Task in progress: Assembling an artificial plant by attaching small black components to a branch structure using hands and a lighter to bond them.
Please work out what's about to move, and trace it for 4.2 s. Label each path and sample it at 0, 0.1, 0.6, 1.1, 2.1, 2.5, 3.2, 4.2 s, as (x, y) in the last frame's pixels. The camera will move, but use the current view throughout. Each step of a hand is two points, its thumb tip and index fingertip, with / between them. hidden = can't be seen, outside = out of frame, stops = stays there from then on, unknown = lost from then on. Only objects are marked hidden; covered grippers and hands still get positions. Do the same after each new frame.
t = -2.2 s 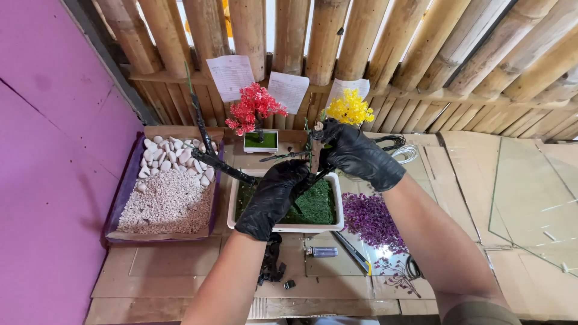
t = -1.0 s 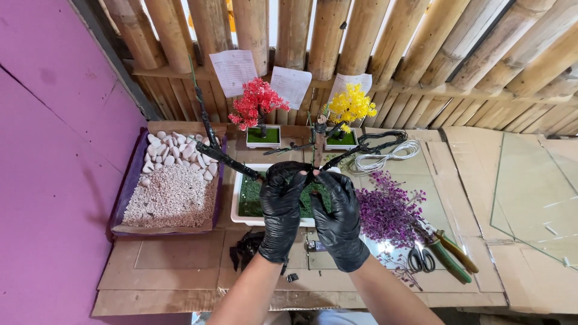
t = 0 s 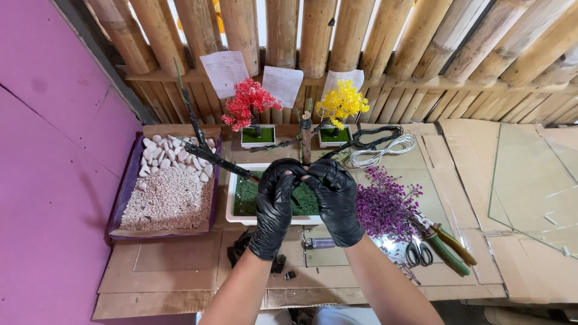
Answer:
purple lighter: (320, 243) (320, 243) (320, 243) (320, 243) (313, 239) (317, 225) (327, 174) (321, 174)
black plastic strip: (300, 174) (300, 171) (302, 168) (306, 166) stops
left hand: (290, 167)/(307, 170) (293, 165)/(307, 172) (295, 166)/(301, 165) (302, 167)/(295, 155) (302, 166)/(297, 158) (302, 165)/(298, 159) (299, 162)/(298, 157) (305, 163)/(301, 158)
right hand: (298, 174)/(305, 168) (299, 174)/(304, 168) (305, 172)/(307, 171) (310, 166)/(313, 166) (317, 242)/(312, 234) (316, 234)/(314, 216) (310, 175)/(315, 171) (301, 176)/(311, 165)

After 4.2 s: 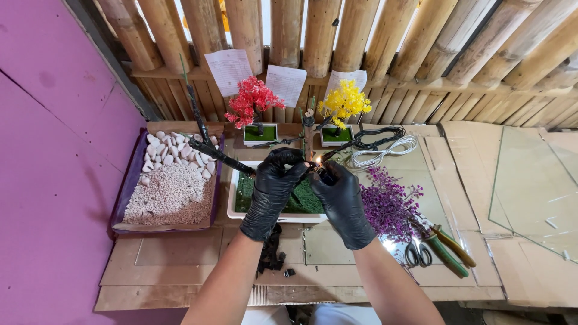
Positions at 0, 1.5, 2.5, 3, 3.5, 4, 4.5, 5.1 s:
purple lighter: (324, 173) (300, 243) (260, 164) (280, 163) (295, 131) (309, 200) (300, 246) (307, 272)
left hand: (309, 162)/(305, 157) (219, 257)/(203, 244) unknown
right hand: (304, 175)/(314, 164) (304, 257)/(304, 245) (294, 172)/(282, 177) (316, 191)/(320, 180) (316, 162)/(309, 156) (321, 220)/(316, 203) (320, 246)/(314, 235) (298, 249)/(288, 237)

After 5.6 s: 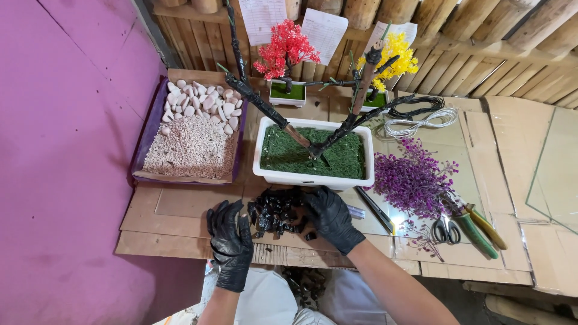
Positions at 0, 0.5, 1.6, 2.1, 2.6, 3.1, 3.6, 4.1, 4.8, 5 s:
black plastic strip: (303, 200) (321, 197) (332, 214) (326, 218) (321, 214) (344, 183) (348, 154) (349, 136) (350, 140) (349, 142)
left hand: (242, 216)/(238, 205) (231, 218)/(231, 206) (334, 223)/(329, 207) (319, 214)/(320, 207) (304, 202)/(305, 194) (322, 162)/(322, 152) (329, 128)/(330, 118) (342, 104)/(347, 100) (342, 105)/(346, 100) (340, 110)/(344, 104)
right hand: (306, 205)/(302, 194) (322, 200)/(318, 193) (340, 224)/(327, 208) (337, 228)/(331, 214) (340, 230)/(335, 226) (363, 209)/(358, 204) (363, 180)/(363, 174) (353, 164)/(354, 159) (355, 160)/(356, 157) (355, 167)/(356, 162)

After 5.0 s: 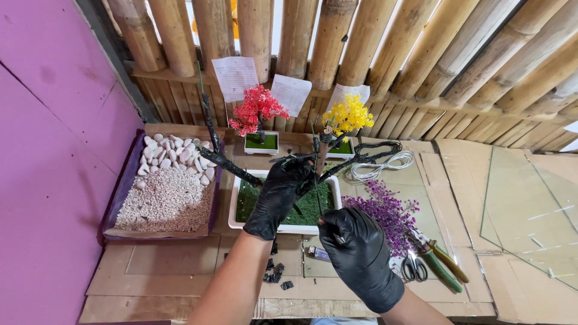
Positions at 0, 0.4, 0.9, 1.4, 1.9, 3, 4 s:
black plastic strip: (318, 197) (320, 198) (334, 195) (341, 175) (338, 173) (335, 163) (316, 156)
left hand: (309, 165)/(312, 159) (307, 167)/(310, 159) (309, 168)/(311, 158) (314, 159)/(311, 158) (312, 158)/(310, 152) (296, 162)/(302, 161) (301, 157)/(305, 154)
right hand: (323, 223)/(324, 219) (325, 223)/(326, 223) (347, 215)/(348, 204) (364, 178)/(361, 171) (362, 173)/(358, 164) (357, 158)/(354, 151) (309, 126)/(301, 135)

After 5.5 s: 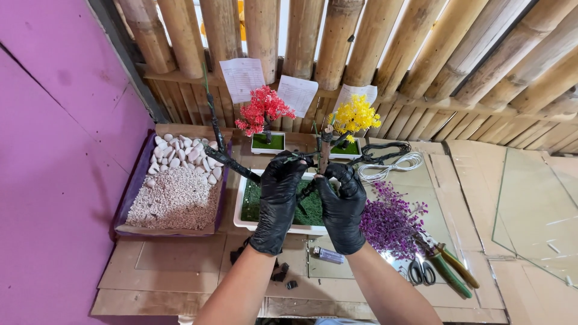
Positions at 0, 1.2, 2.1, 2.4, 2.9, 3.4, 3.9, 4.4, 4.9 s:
black plastic strip: (316, 171) (312, 178) (318, 190) (317, 194) (327, 196) (328, 195) (329, 181) (337, 173) (346, 175)
left hand: (305, 168)/(301, 155) (308, 181)/(303, 174) (316, 203)/(312, 202) (318, 210)/(312, 214) (333, 217)/(328, 220) (335, 234)/(332, 225) (308, 179)/(308, 165) (319, 171)/(315, 160) (320, 171)/(316, 161)
right hand: (315, 174)/(323, 169) (317, 174)/(324, 170) (316, 175)/(327, 167) (317, 175)/(327, 167) (316, 182)/(329, 175) (329, 189)/(330, 179) (334, 183)/(340, 184) (353, 172)/(359, 171) (365, 177)/(372, 169)

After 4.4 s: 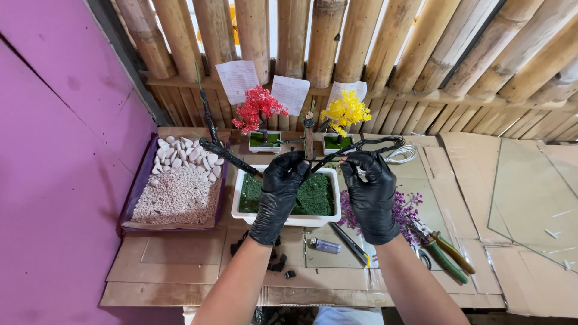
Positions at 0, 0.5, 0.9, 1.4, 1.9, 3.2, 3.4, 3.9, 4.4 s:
black plastic strip: (326, 162) (334, 163) (335, 160) (332, 152) (315, 147) (303, 153) (301, 157) (303, 164) (307, 172)
left hand: (310, 161)/(306, 151) (311, 161)/(307, 152) (313, 164)/(308, 154) (301, 161)/(298, 153) (315, 157)/(319, 146) (294, 149)/(291, 145) (296, 155)/(295, 150) (300, 173)/(294, 169) (307, 173)/(301, 179)
right hand: (339, 158)/(344, 157) (351, 163)/(357, 155) (355, 155)/(360, 149) (341, 129)/(346, 125) (332, 129)/(318, 115) (336, 148)/(346, 101) (340, 154)/(353, 118) (330, 185)/(334, 161) (311, 181)/(317, 170)

